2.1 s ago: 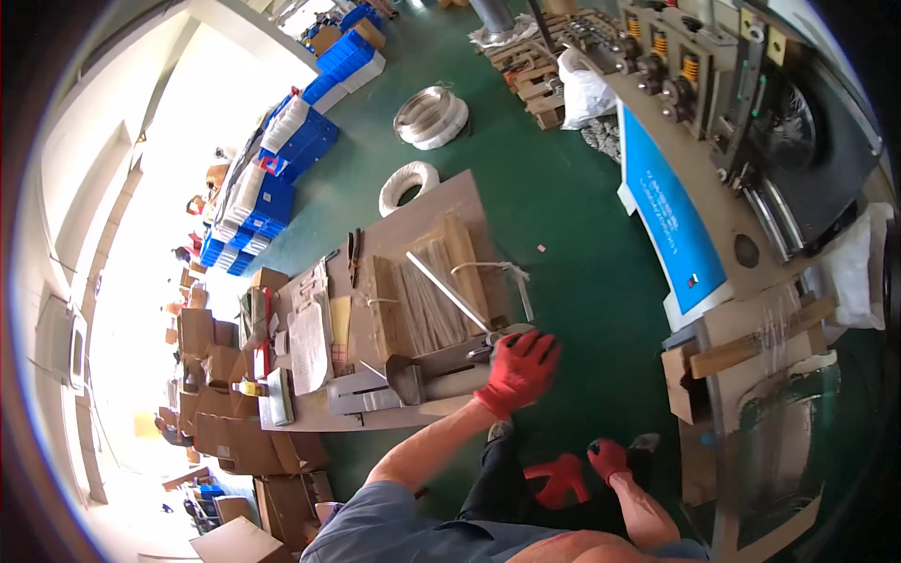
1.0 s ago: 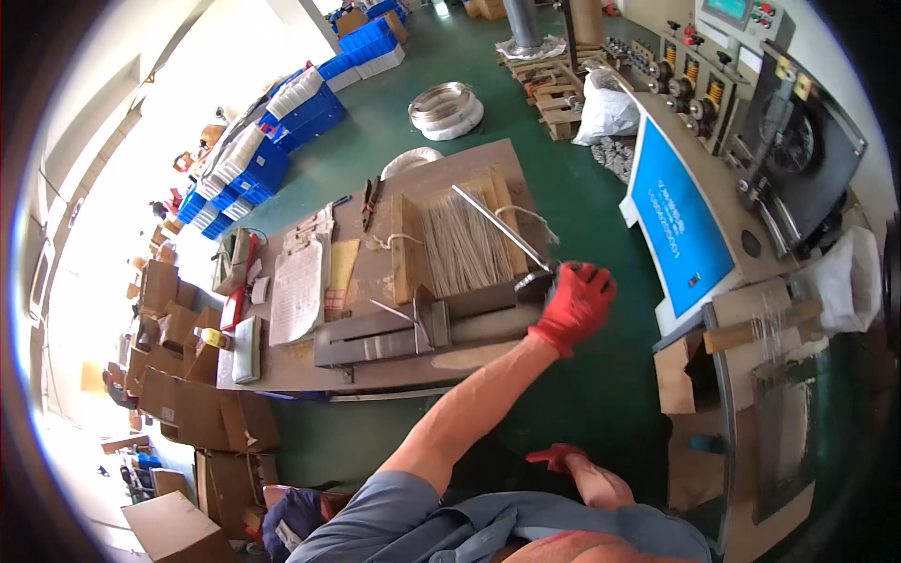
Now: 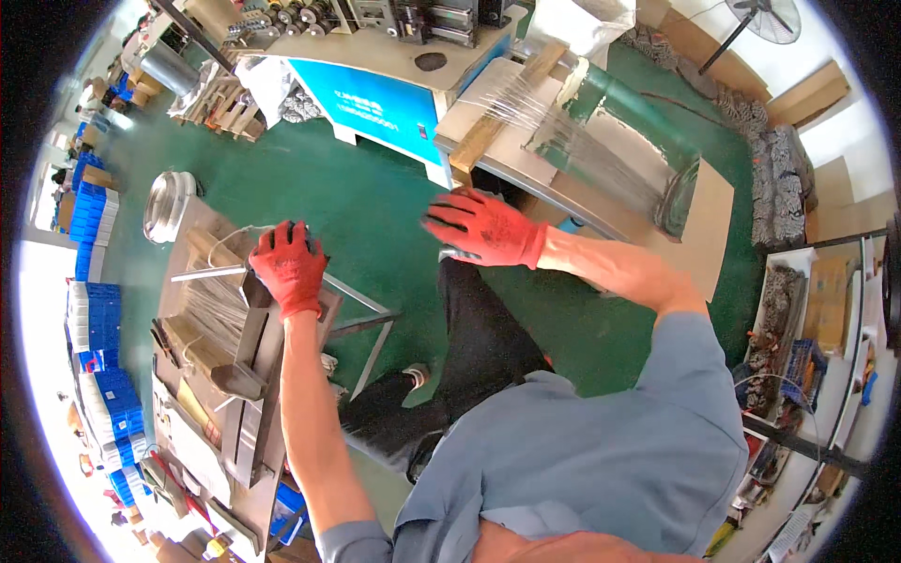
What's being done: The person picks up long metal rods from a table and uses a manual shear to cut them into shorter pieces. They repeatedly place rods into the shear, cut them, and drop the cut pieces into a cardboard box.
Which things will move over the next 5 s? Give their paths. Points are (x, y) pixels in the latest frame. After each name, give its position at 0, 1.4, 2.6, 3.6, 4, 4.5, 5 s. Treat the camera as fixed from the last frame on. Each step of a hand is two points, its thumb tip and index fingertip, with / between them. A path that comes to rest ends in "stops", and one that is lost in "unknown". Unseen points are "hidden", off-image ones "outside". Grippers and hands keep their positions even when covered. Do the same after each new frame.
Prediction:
bundle of thin metal rods: (563, 137) (549, 136) (682, 106) (500, 160) (277, 202) (149, 338) (168, 331)
left hand: (313, 242)/(299, 224) (315, 242)/(303, 225) (308, 238)/(296, 227) (536, 231)/(456, 164) (320, 317)/(301, 293) (236, 328)/(223, 309) (252, 315)/(240, 302)
right hand: (449, 250)/(426, 222) (525, 134)/(527, 128) (707, 61)/(711, 63) outside (243, 197)/(225, 192) (52, 331)/(48, 328) (84, 341)/(85, 335)

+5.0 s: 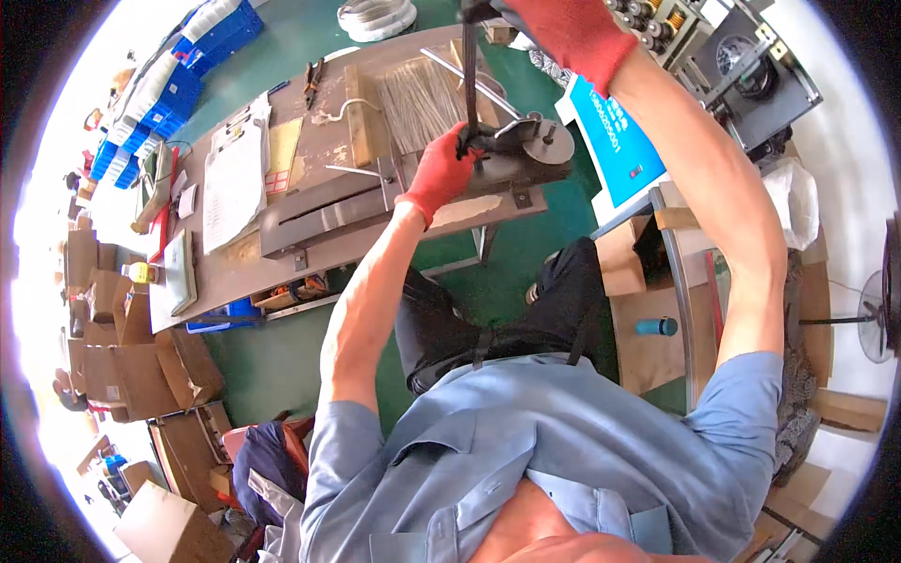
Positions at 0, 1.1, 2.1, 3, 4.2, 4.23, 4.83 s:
bundle of thin metal rods: (470, 70) outside (481, 7) (485, 7) (521, 113) (521, 116) (548, 134)
left hand: (478, 147)/(475, 128) (482, 150)/(474, 130) (475, 152)/(468, 129) (471, 137)/(469, 118) (423, 175)/(419, 169) (424, 178)/(420, 172) (482, 158)/(479, 150)

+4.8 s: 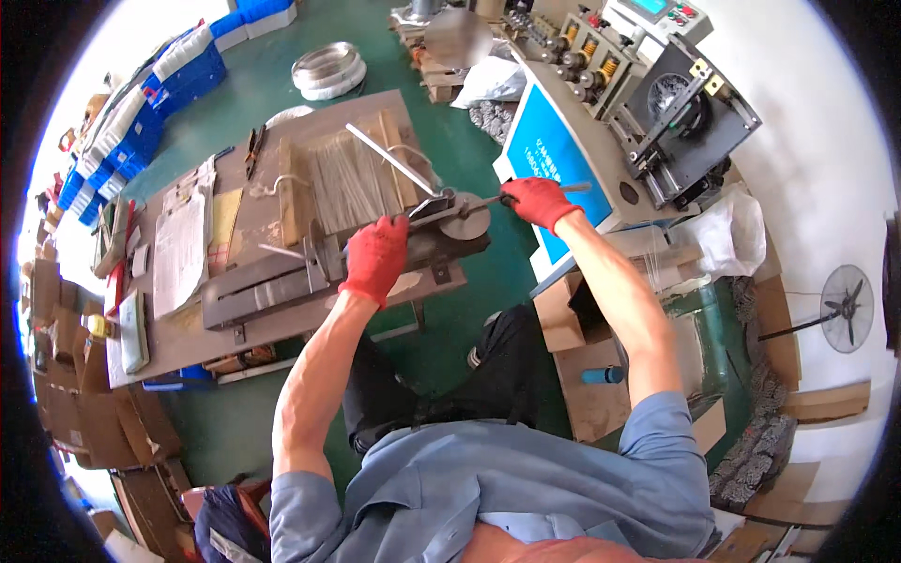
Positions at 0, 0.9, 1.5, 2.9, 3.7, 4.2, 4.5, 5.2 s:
right hand: (513, 198)/(511, 196) (522, 199)/(522, 195) (509, 208)/(501, 197) (500, 205)/(499, 200) (507, 205)/(502, 192) (502, 211)/(502, 197) (492, 213)/(497, 201) (490, 211)/(493, 204)

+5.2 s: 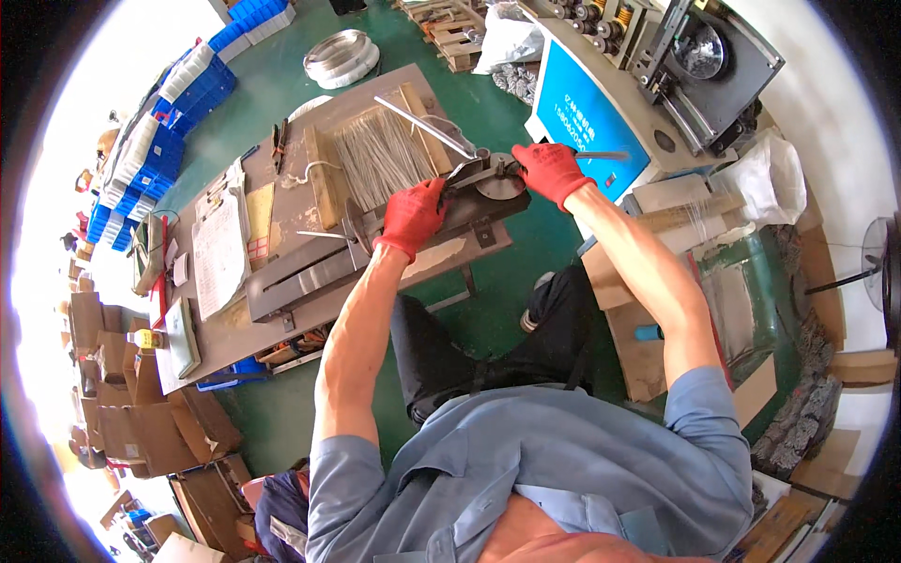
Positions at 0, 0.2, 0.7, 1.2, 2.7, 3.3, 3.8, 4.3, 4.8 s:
bundle of thin metal rods: (493, 172) (491, 171) (479, 176) (481, 174) (447, 208) (441, 213) (444, 203) (448, 200) (449, 197)
steel lever handle: (424, 127) (424, 127) (424, 127) (424, 127) (440, 262) (421, 253) (435, 264) (445, 263) (415, 243)
left hand: (446, 201)/(438, 189) (446, 201)/(439, 186) (451, 202)/(446, 188) (453, 203)/(446, 189) (439, 202)/(443, 196) (431, 220)/(442, 202) (438, 218)/(442, 206) stops
right hand: (522, 167)/(524, 160) (522, 166)/(526, 157) (522, 166)/(498, 134) (533, 162)/(463, 142) (454, 242)/(444, 244) (443, 238)/(441, 239) (457, 239)/(454, 244) (459, 247)/(453, 256) (435, 230)/(432, 243)

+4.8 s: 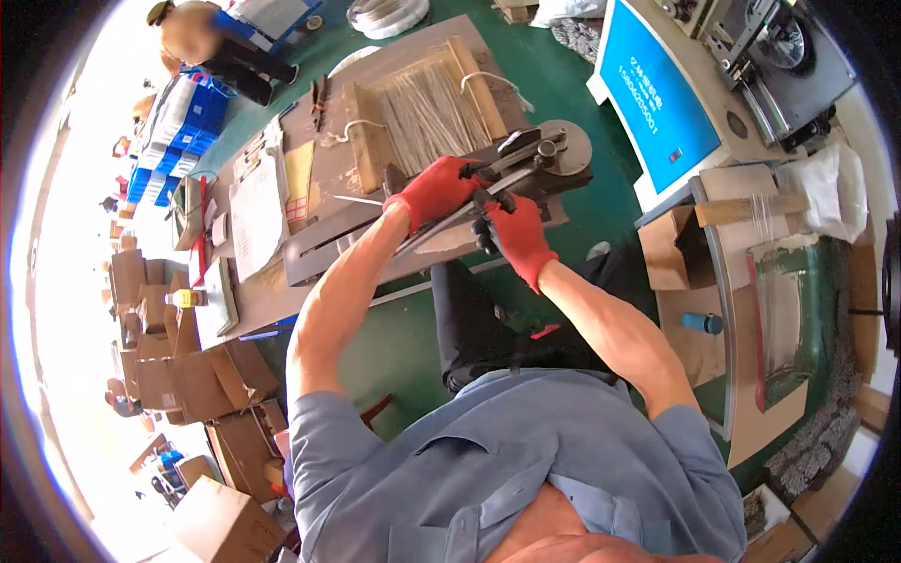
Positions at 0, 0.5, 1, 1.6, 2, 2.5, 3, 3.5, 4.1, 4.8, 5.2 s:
bundle of thin metal rods: (500, 166) (487, 132) (360, 141) (393, 155) (388, 138) (388, 138) (388, 138) (388, 138) hidden hidden hidden
steel lever handle: (462, 213) (606, 251) (632, 181) (630, 178) (636, 162) (601, 72) (536, 51) (519, 56) (498, 62) (497, 54) (498, 50)
left hand: (483, 182)/(488, 176) (475, 172)/(478, 145) (350, 123)/(370, 120) (381, 143)/(405, 120) (420, 101)/(440, 75) (578, 100)/(578, 63) (582, 118)/(573, 99) (583, 117)/(571, 108) (564, 110)/(558, 95) (548, 104)/(544, 90) (551, 104)/(547, 90)
right hand: (483, 200)/(480, 213) (602, 231)/(592, 229) (652, 205)/(649, 183) (651, 205)/(649, 186) (662, 178)/(664, 150) (651, 298)/(656, 300) (636, 318)/(637, 322) (635, 311)/(633, 314) (627, 307)/(623, 306) (636, 284)/(636, 284) (657, 286)/(655, 286)

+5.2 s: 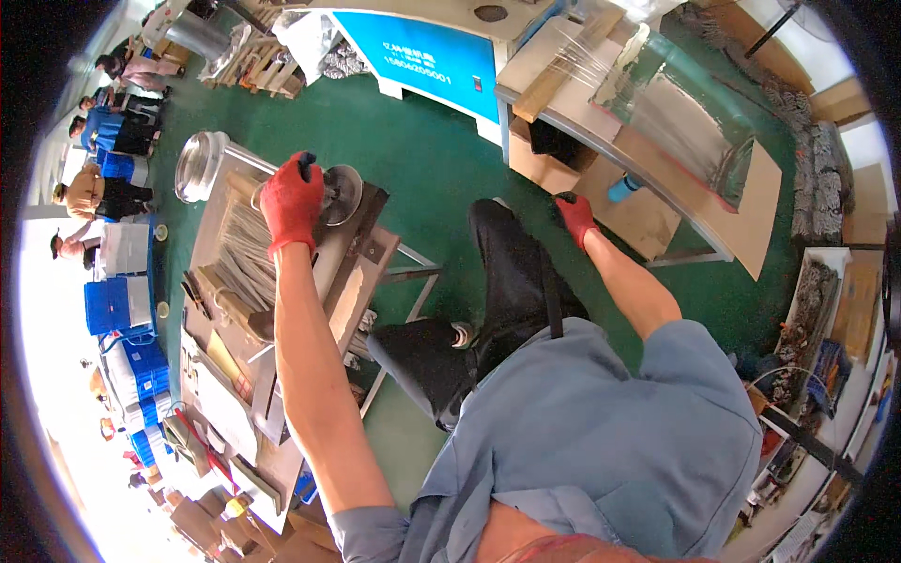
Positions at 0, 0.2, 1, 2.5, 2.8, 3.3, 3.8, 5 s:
bundle of thin metal rods: (619, 91) (619, 91) (619, 91) (619, 91) (619, 91) (619, 91) (619, 91) (595, 90)
right hand: (555, 198)/(555, 199) (546, 195)/(544, 197) (635, 147)/(638, 124) (529, 124)/(522, 112) (533, 127)/(528, 118) (531, 131)/(521, 118) (491, 140)/(469, 102) (596, 99)/(598, 94)

